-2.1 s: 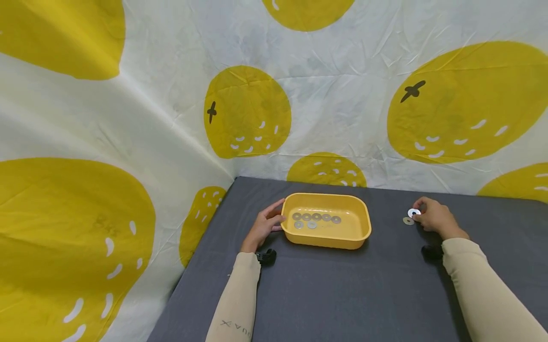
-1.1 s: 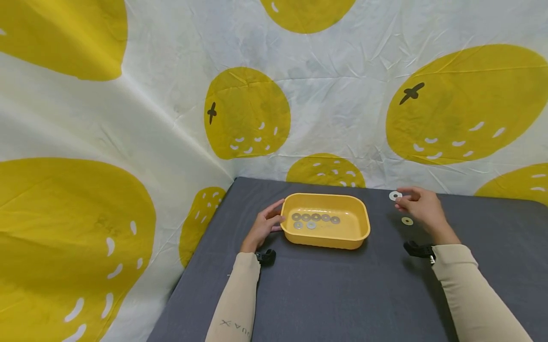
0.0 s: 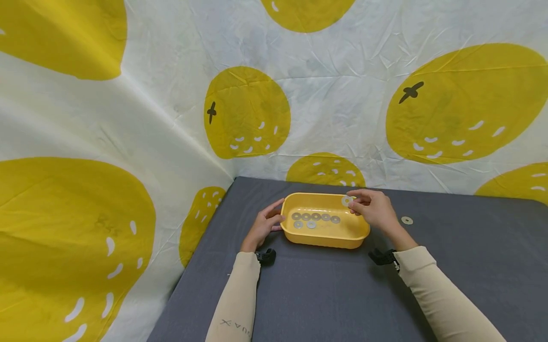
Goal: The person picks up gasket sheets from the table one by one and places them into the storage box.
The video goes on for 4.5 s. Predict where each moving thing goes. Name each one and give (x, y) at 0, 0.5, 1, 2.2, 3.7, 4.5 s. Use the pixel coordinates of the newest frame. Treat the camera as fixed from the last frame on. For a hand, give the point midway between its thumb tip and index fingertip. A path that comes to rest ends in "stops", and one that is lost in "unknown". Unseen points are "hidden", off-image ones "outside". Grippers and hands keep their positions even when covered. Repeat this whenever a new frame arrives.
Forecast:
round silver gasket washer: (347, 200) (333, 205) (326, 212) (322, 225) stops
right hand: (354, 201) (340, 204) (333, 210) (328, 225) (384, 193) (412, 211)

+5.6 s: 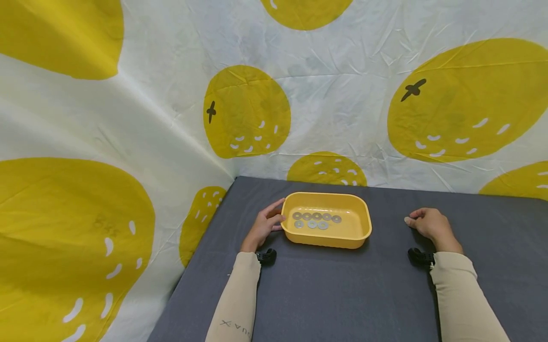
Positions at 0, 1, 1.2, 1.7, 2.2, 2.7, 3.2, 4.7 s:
round silver gasket washer: (408, 220) (407, 219) (406, 214) (399, 204) (393, 198) (375, 195) (358, 200) (336, 224)
right hand: (419, 220) (414, 216) (414, 213) (406, 205) (401, 198) (382, 196) (364, 201) (341, 222)

